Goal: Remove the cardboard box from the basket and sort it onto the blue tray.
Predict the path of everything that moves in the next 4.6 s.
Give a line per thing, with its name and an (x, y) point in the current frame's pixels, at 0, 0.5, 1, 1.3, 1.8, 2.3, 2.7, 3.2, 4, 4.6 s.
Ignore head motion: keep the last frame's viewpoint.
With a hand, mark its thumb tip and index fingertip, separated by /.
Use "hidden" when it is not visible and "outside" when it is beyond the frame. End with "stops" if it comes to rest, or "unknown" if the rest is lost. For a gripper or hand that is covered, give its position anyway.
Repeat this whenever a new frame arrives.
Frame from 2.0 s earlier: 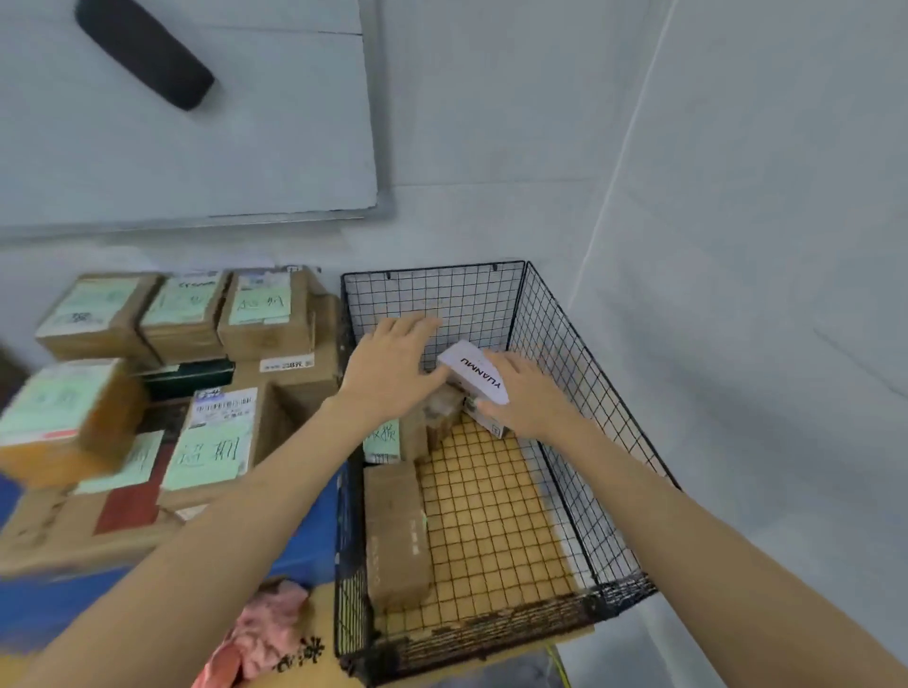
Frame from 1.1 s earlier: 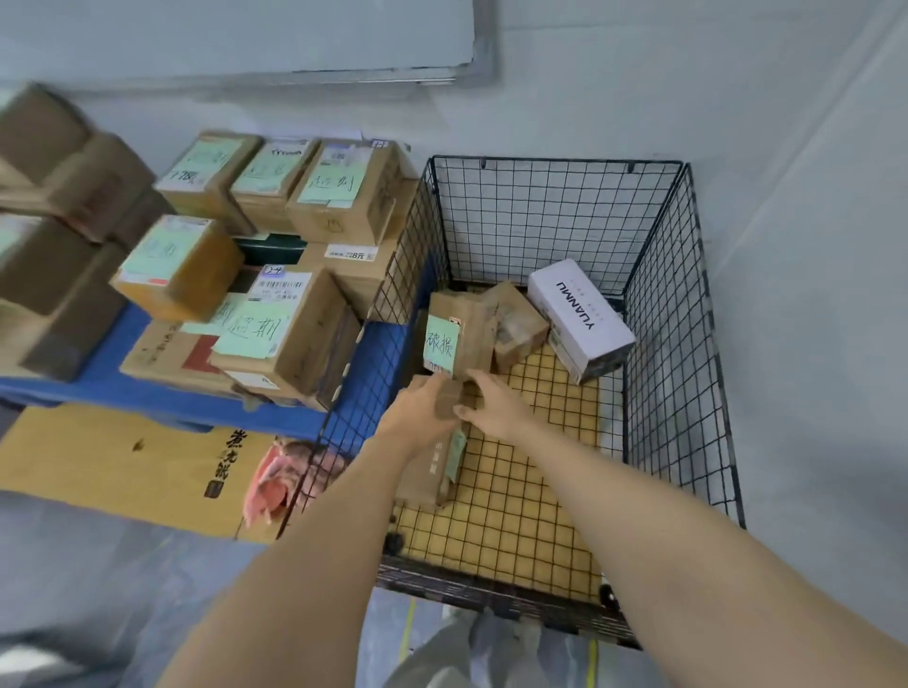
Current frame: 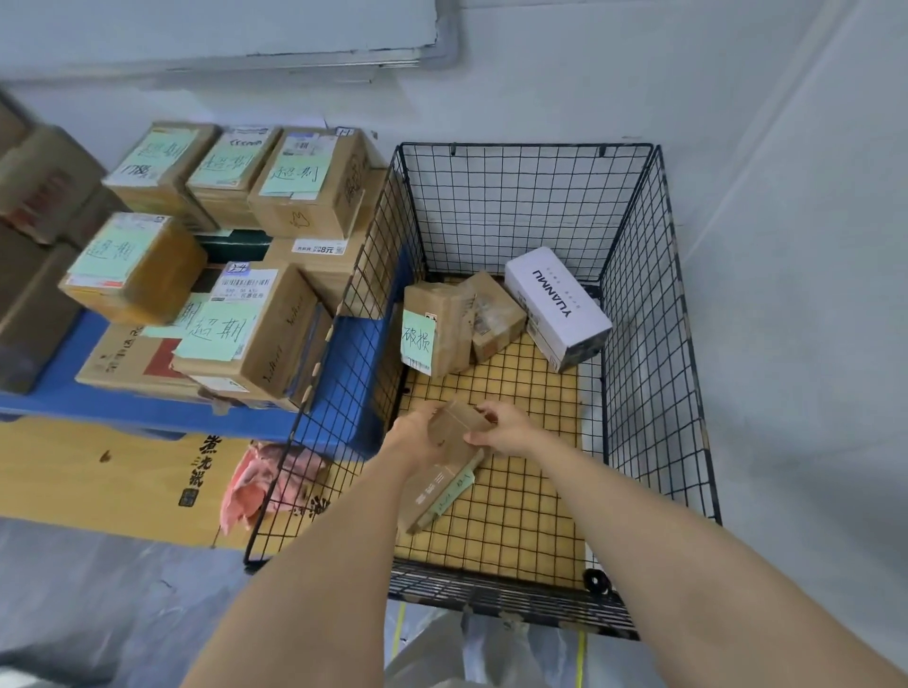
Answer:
long brown CENSTO cardboard box: (443, 465) (493, 428) (487, 410) (486, 322) outside hidden hidden hidden hidden hidden
left hand: (445, 456)/(442, 403) (473, 428)/(466, 396) (457, 422)/(441, 403) (455, 336)/(435, 312) (413, 93)/outside outside outside outside outside outside
right hand: (463, 439)/(473, 406) (527, 403)/(537, 378) (524, 385)/(532, 373) (536, 292)/(553, 275) (575, 19)/outside outside outside unknown

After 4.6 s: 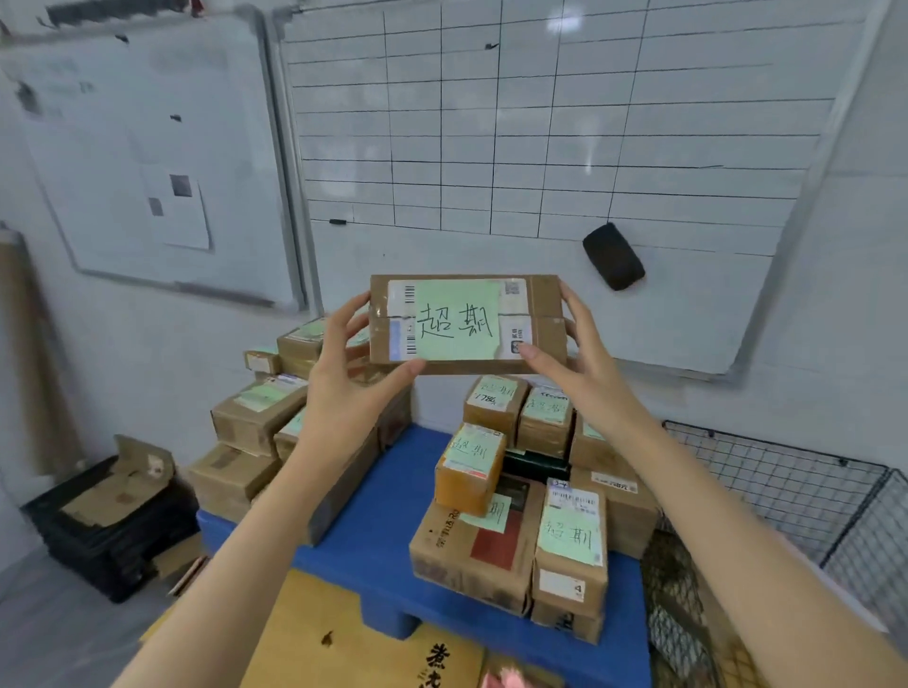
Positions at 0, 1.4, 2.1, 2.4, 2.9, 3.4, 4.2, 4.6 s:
long brown CENSTO cardboard box: (467, 323) (484, 373) (519, 456) (510, 462) (504, 470) (514, 482) stops
left hand: (422, 363)/(374, 294) (434, 373)/(432, 334) (465, 438)/(472, 405) (456, 483)/(468, 448) (438, 481)/(449, 450) (449, 485)/(461, 457) (556, 470)/(571, 433) (795, 594)/(779, 526)
right hand: (519, 346)/(553, 277) (502, 406)/(540, 346) (487, 495)/(530, 465) (473, 485)/(523, 476) (469, 487)/(511, 479) (473, 500)/(518, 494) (622, 503)/(674, 470) (902, 677)/outside

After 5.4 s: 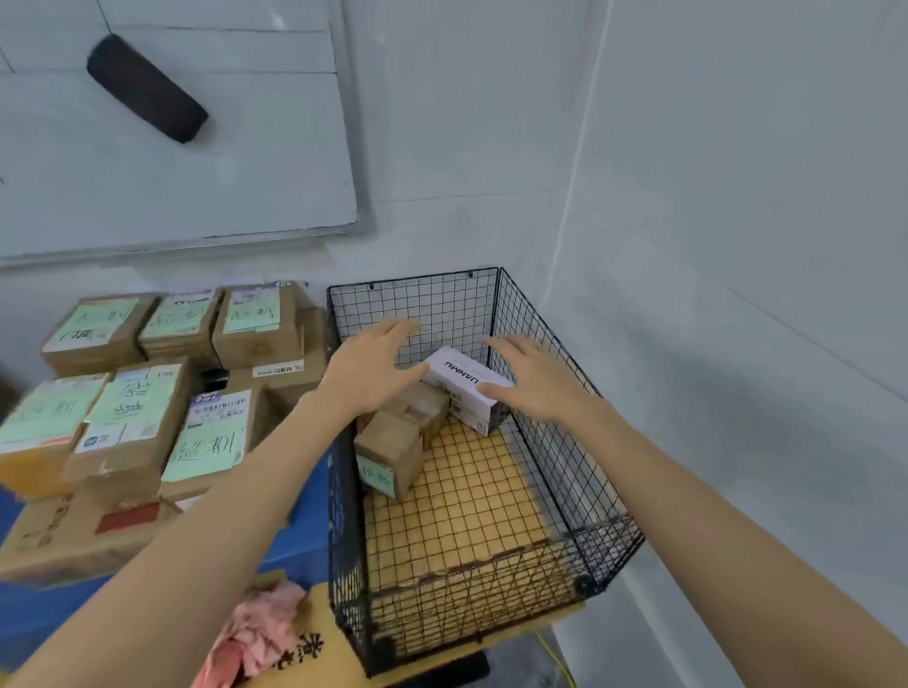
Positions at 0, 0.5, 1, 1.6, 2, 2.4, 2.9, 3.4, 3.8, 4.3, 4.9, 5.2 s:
small cardboard box with green 破损 note: (387, 454) (387, 454) (394, 453) (408, 452) (414, 447) (423, 380) (425, 230) (452, 140) (443, 128) (423, 105) (276, 136) (43, 204)
left hand: (428, 361)/(417, 318) (433, 406)/(415, 394) (402, 460)/(388, 417) (410, 458)/(387, 420) (427, 442)/(394, 415) (429, 369)/(396, 347) (430, 212)/(404, 175) (441, 122)/(410, 79) (449, 145)/(393, 65) (434, 141)/(381, 76) (308, 197)/(217, 123) (95, 275)/outside
right hand: (477, 383)/(486, 332) (439, 420)/(438, 384) (427, 459)/(424, 424) (439, 460)/(437, 411) (439, 450)/(438, 406) (444, 374)/(444, 339) (447, 219)/(466, 173) (478, 128)/(496, 86) (471, 119)/(489, 81) (454, 126)/(465, 73) (316, 178)/(325, 106) (102, 252)/(95, 165)

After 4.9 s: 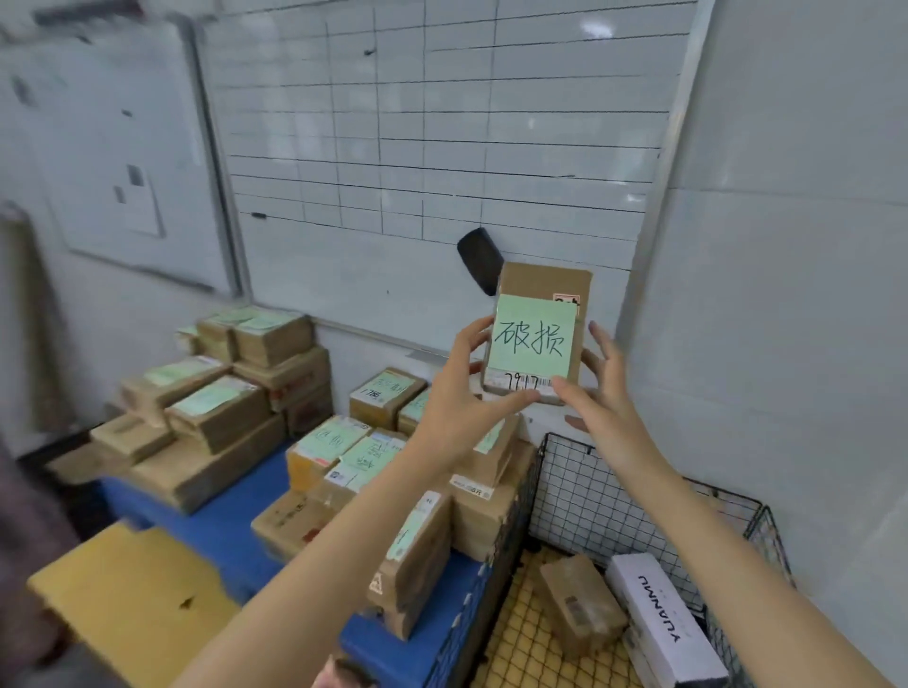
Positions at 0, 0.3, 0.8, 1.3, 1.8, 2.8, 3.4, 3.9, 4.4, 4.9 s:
small cardboard box with green 破损 note: (536, 332) (368, 349) (92, 341) (92, 337) (111, 333) (143, 351) (122, 341) (122, 341) hidden hidden
left hand: (536, 391)/(495, 318) (370, 404)/(327, 332) (92, 390)/(54, 334) (79, 373)/(60, 327) (102, 360)/(95, 327) (131, 352)/(144, 341) (128, 335)/(156, 315) (215, 371)/(249, 337) (281, 517)/(341, 453) (484, 614)/(518, 528)
right hand: (551, 376)/(587, 318) (381, 392)/(409, 333) (120, 374)/(168, 320) (111, 362)/(157, 326) (113, 345)/(155, 325) (164, 357)/(199, 345) (175, 355)/(208, 334) (232, 380)/(273, 345) (343, 589)/(433, 533) outside

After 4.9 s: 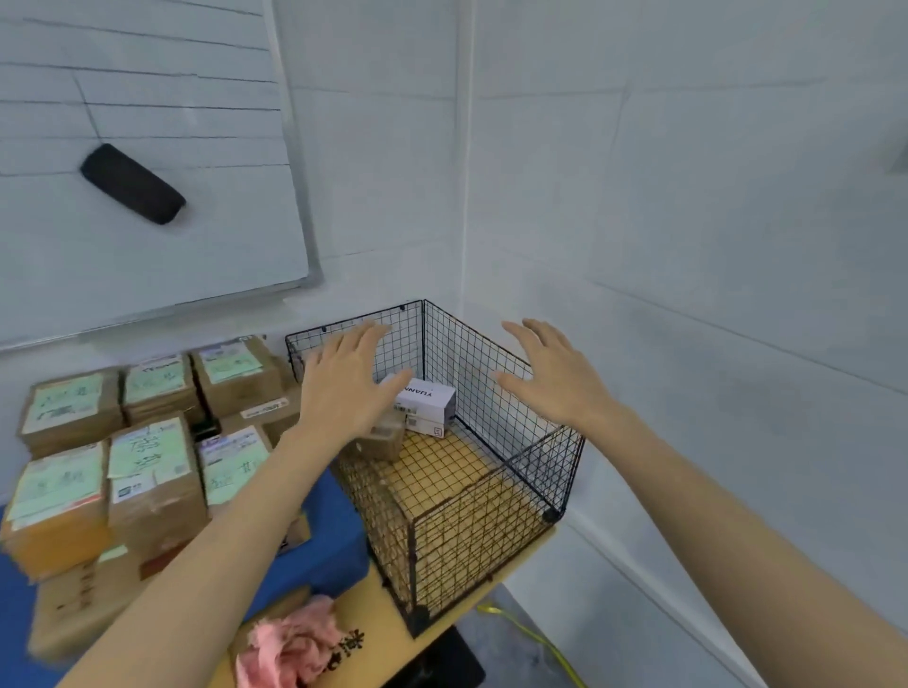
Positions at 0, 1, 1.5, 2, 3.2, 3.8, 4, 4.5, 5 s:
square taped cardboard box with green 超期 note: (380, 437) (380, 437) (371, 436) (366, 446) (360, 330) (358, 211) (353, 190) (351, 184) (368, 185)
left hand: (408, 365)/(386, 322) (388, 368)/(361, 360) (392, 421)/(362, 415) (388, 439)/(358, 430) (379, 334)/(343, 320) (381, 227)/(340, 183) (386, 206)/(338, 164) (376, 201)/(337, 151) (379, 205)/(349, 158)
right hand: (492, 368)/(507, 316) (414, 377)/(411, 354) (402, 426)/(394, 409) (397, 430)/(391, 416) (393, 332)/(393, 304) (398, 215)/(408, 176) (395, 198)/(404, 160) (397, 191)/(408, 146) (404, 198)/(411, 147)

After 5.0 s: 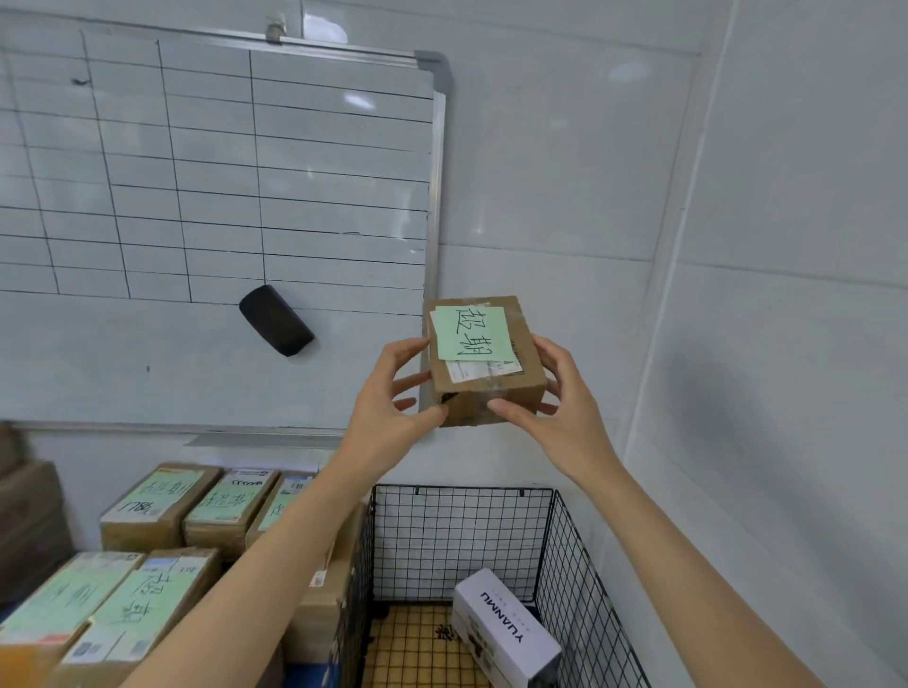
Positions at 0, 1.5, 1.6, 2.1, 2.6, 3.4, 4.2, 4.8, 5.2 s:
square taped cardboard box with green 超期 note: (484, 357) (408, 365) (390, 369) (300, 436) (232, 479) (287, 489) (295, 490) stops
left hand: (452, 407)/(431, 341) (372, 398)/(344, 350) (354, 403)/(329, 355) (262, 475)/(231, 432) (193, 518)/(172, 472) (188, 504)/(194, 458) (204, 486)/(221, 452) (295, 510)/(298, 460) (414, 544)/(399, 486)
right hand: (491, 403)/(528, 335) (457, 394)/(465, 344) (435, 403)/(449, 346) (347, 443)/(358, 403) (272, 483)/(295, 440) (314, 488)/(333, 468) (308, 498)/(337, 459) (411, 527)/(433, 483) (488, 563)/(503, 516)

